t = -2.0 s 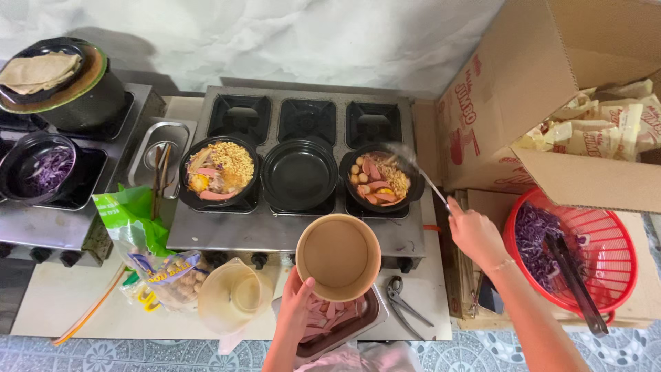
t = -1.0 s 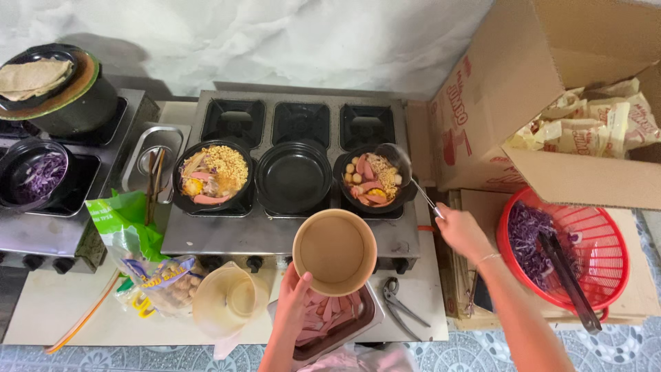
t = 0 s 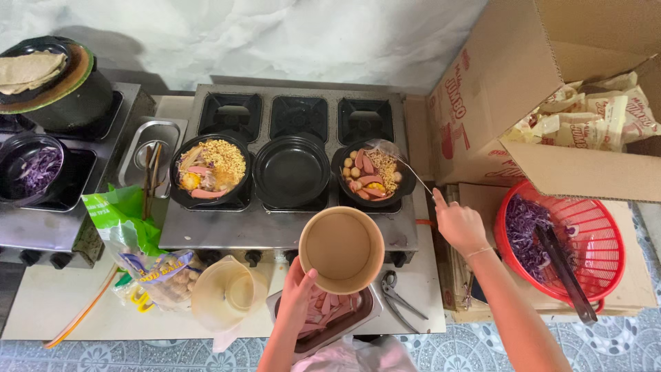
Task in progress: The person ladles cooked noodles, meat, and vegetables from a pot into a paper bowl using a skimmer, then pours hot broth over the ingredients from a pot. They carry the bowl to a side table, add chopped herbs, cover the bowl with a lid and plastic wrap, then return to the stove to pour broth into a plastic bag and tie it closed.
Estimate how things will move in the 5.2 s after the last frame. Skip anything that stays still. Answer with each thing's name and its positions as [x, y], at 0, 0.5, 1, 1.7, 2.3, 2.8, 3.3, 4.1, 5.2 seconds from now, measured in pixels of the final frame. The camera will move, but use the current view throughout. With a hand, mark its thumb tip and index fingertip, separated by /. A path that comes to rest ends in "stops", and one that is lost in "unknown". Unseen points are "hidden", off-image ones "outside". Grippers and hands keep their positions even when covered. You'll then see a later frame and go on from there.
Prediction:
brown paper bowl: [342, 250] [333, 249] [329, 243] [336, 176] [362, 175] [352, 169] [352, 154] [354, 168] [353, 178]
wire skimmer with long handle: [407, 165] [398, 188] [404, 189] [407, 187] [402, 185] [433, 177] [393, 192] [404, 174] [391, 185]
left hand: [316, 269]/[318, 253] [307, 270]/[307, 252] [304, 264]/[304, 248] [345, 184]/[310, 183] [347, 174]/[344, 178] [331, 171]/[327, 169] [338, 154]/[331, 155] [331, 178]/[337, 177] [330, 189]/[337, 189]
right hand: [439, 210]/[437, 190] [420, 227]/[419, 232] [431, 228]/[421, 225] [440, 229]/[429, 225] [433, 237]/[431, 217] [447, 241]/[449, 223] [419, 239]/[410, 236] [434, 241]/[440, 219] [427, 249]/[430, 225]

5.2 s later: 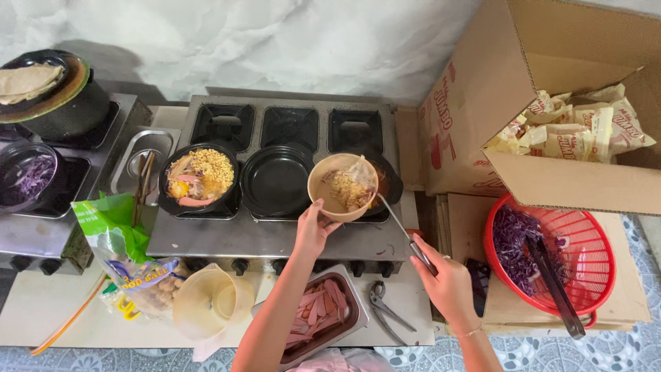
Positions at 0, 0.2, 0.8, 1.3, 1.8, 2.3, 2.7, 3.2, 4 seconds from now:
brown paper bowl: [343, 187] [339, 189] [321, 205] [321, 210] [317, 209] [314, 208] [316, 208] [323, 192] [354, 183]
wire skimmer with long handle: [378, 194] [376, 199] [392, 183] [394, 174] [399, 183] [381, 201] [392, 203] [400, 187] [410, 177]
left hand: [320, 198]/[328, 198] [319, 202]/[325, 200] [305, 224]/[305, 220] [304, 229]/[304, 225] [300, 228]/[299, 224] [296, 228]/[298, 224] [300, 227]/[297, 223] [318, 206]/[300, 203] [336, 194]/[338, 192]
right hand: [414, 260]/[416, 235] [416, 261]/[418, 240] [415, 235]/[417, 218] [418, 224]/[420, 206] [419, 226]/[423, 217] [404, 236]/[400, 243] [421, 242]/[414, 243] [435, 236]/[423, 233] [440, 248]/[446, 227]

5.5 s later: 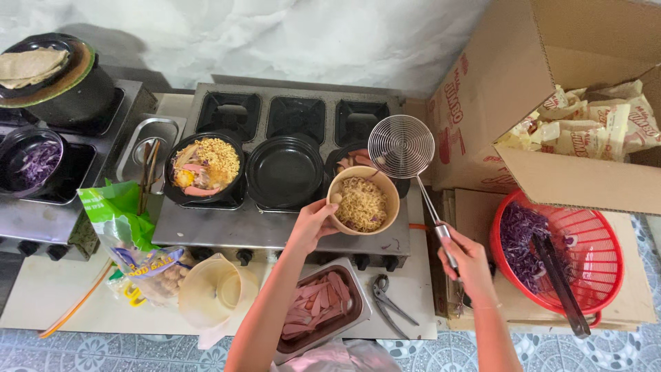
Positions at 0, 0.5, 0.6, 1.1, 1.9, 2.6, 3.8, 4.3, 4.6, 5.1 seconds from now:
brown paper bowl: [364, 200] [335, 211] [329, 218] [322, 225] [317, 221] [317, 208] [365, 185] [328, 199] [314, 211] [320, 214]
wire skimmer with long handle: [417, 177] [409, 178] [399, 178] [398, 166] [382, 196] [396, 193] [430, 171] [404, 173] [387, 170] [393, 161]
left hand: [335, 205]/[339, 201] [310, 227]/[316, 219] [304, 239]/[309, 229] [298, 246]/[302, 236] [296, 243]/[298, 235] [303, 227]/[297, 220] [337, 199]/[344, 192] [304, 219]/[311, 214] [291, 233]/[298, 229] [298, 238]/[303, 229]
right hand: [445, 240]/[437, 226] [441, 239]/[442, 217] [431, 229]/[428, 209] [435, 210]/[431, 191] [410, 233]/[405, 229] [433, 234]/[422, 232] [457, 238]/[458, 221] [432, 224]/[434, 207] [429, 211]/[417, 191] [432, 191]/[425, 175]

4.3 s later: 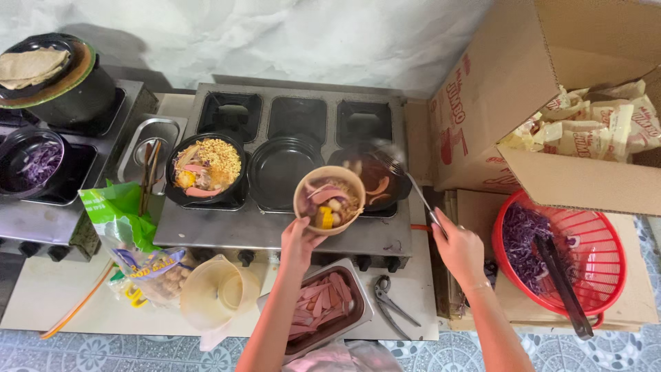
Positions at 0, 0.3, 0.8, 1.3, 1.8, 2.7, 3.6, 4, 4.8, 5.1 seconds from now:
brown paper bowl: [329, 199] [315, 212] [322, 214] [315, 214] [319, 206] [361, 180] [350, 205] [334, 227] [327, 229] [322, 225]
wire skimmer with long handle: [406, 174] [389, 170] [395, 162] [381, 193] [390, 192] [402, 179] [399, 199] [398, 169] [392, 162] [399, 180]
left hand: [306, 219]/[312, 215] [293, 233]/[299, 229] [299, 238]/[304, 229] [296, 236]/[299, 226] [302, 226]/[302, 220] [336, 200]/[343, 192] [329, 226]/[331, 215] [312, 250]/[317, 236] [307, 252]/[311, 239] [303, 250]/[306, 237]
right hand: [434, 224]/[436, 207] [431, 212]/[419, 191] [434, 192]/[427, 175] [413, 225]/[412, 220] [427, 229]/[419, 235] [455, 247]/[456, 227] [458, 263]/[461, 244] [436, 211]/[434, 196] [434, 194]/[428, 181] [436, 210]/[436, 209]

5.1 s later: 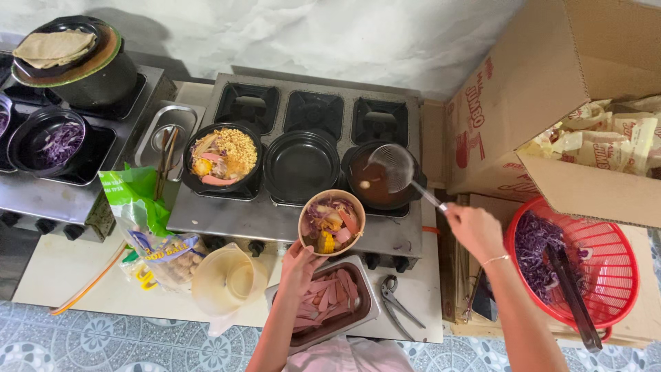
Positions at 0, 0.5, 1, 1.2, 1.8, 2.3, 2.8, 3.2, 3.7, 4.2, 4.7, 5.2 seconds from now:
brown paper bowl: [332, 222] [331, 217] [352, 196] [356, 196] [371, 219] [416, 278] outside outside outside outside outside outside
wire skimmer with long handle: [411, 182] [399, 193] [392, 198] [409, 199] [402, 234] [437, 306] outside outside outside outside outside outside
left hand: [311, 245]/[314, 233] [311, 240]/[312, 228] [333, 215]/[333, 204] [334, 217]/[337, 208] [344, 241]/[349, 226] [372, 284]/[375, 267] outside outside outside outside outside outside
right hand: [447, 214]/[446, 213] [436, 232]/[428, 230] [455, 266]/[456, 246] [464, 270]/[465, 250] [453, 308]/[453, 289] outside outside outside outside outside outside outside

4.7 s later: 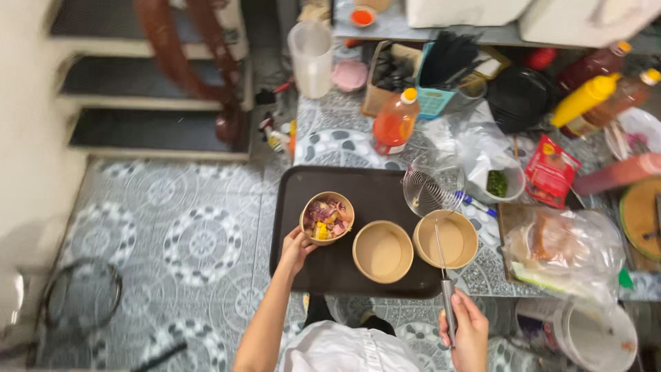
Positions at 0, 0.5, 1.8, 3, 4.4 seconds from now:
brown paper bowl: [327, 218] [340, 206] hidden hidden [333, 207]
wire skimmer with long handle: [436, 217] [403, 215] outside outside hidden
left hand: [310, 225]/[312, 215] [330, 215]/[328, 214] outside outside [364, 332]/[369, 346]
right hand: [456, 299]/[448, 287] [429, 289]/[426, 276] outside outside [408, 369]/[406, 356]

